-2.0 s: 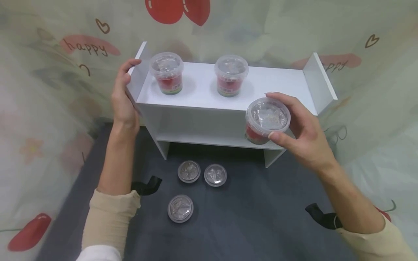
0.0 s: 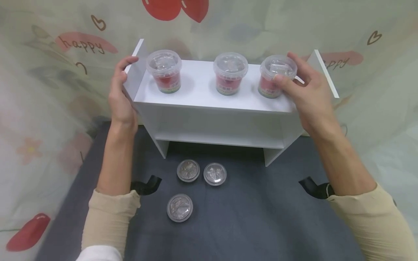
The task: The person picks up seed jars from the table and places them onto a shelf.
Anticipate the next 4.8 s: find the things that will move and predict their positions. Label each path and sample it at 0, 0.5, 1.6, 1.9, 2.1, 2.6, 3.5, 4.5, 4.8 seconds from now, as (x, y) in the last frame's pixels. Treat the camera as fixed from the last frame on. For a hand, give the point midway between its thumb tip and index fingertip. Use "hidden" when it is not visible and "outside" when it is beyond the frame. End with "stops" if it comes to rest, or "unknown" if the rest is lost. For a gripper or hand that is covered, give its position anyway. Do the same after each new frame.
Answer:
left hand: (136, 70) (135, 68) (118, 84) (118, 98) (121, 110) (137, 138) (167, 172) (174, 192) (178, 198)
right hand: (279, 68) (278, 69) (313, 61) (327, 62) (329, 65) (326, 71) (323, 76) stops

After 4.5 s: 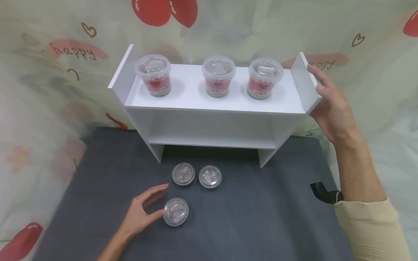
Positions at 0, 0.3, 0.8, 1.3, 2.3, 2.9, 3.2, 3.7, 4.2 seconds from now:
clear lidded seed jar: (176, 212) (176, 212) (176, 211) (177, 211) (172, 201) (168, 186) (167, 181) (170, 172) (169, 161)
left hand: (168, 197) (172, 203) (177, 208) (178, 207) (173, 196) (170, 182) (169, 177) (171, 169) (169, 158)

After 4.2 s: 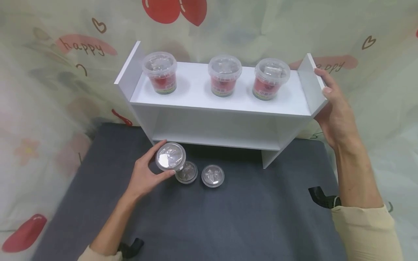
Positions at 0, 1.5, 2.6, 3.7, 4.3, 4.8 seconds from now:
clear lidded seed jar: (171, 159) (175, 132) (175, 126) stops
left hand: (172, 156) (175, 130) (173, 125) (163, 141) (170, 154) (176, 165)

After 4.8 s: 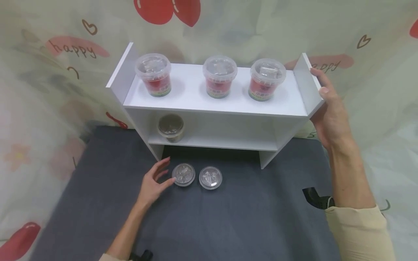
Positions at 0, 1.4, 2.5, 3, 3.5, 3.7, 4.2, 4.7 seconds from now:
clear lidded seed jar: (184, 175) (184, 175) (183, 177) (182, 174) (183, 170) (183, 168) (189, 163) (197, 156)
left hand: (173, 168) (184, 173) (185, 173) (184, 170) (186, 167) (186, 166) (191, 161) (199, 153)

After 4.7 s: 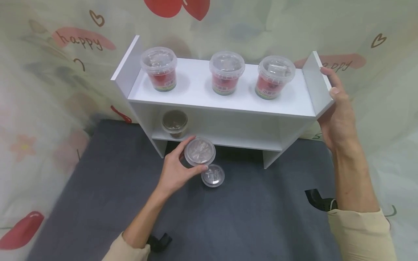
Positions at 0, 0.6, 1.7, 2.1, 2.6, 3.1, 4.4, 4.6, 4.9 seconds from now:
clear lidded seed jar: (200, 153) (208, 141) (215, 128) stops
left hand: (202, 151) (211, 138) (215, 125) (217, 125) (217, 125) (213, 126) (206, 155) (205, 157) (206, 161)

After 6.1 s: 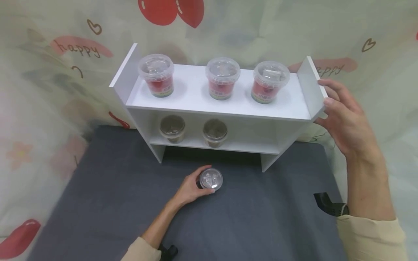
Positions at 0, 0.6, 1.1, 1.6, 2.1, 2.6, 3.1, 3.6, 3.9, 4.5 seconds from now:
clear lidded seed jar: (211, 180) (211, 180) (212, 178) (215, 179) (221, 180) (228, 175) (235, 169) (244, 159) (249, 156) (255, 146)
left hand: (212, 176) (213, 178) (214, 175) (217, 176) (222, 178) (228, 173) (233, 167) (241, 157) (246, 154) (254, 143)

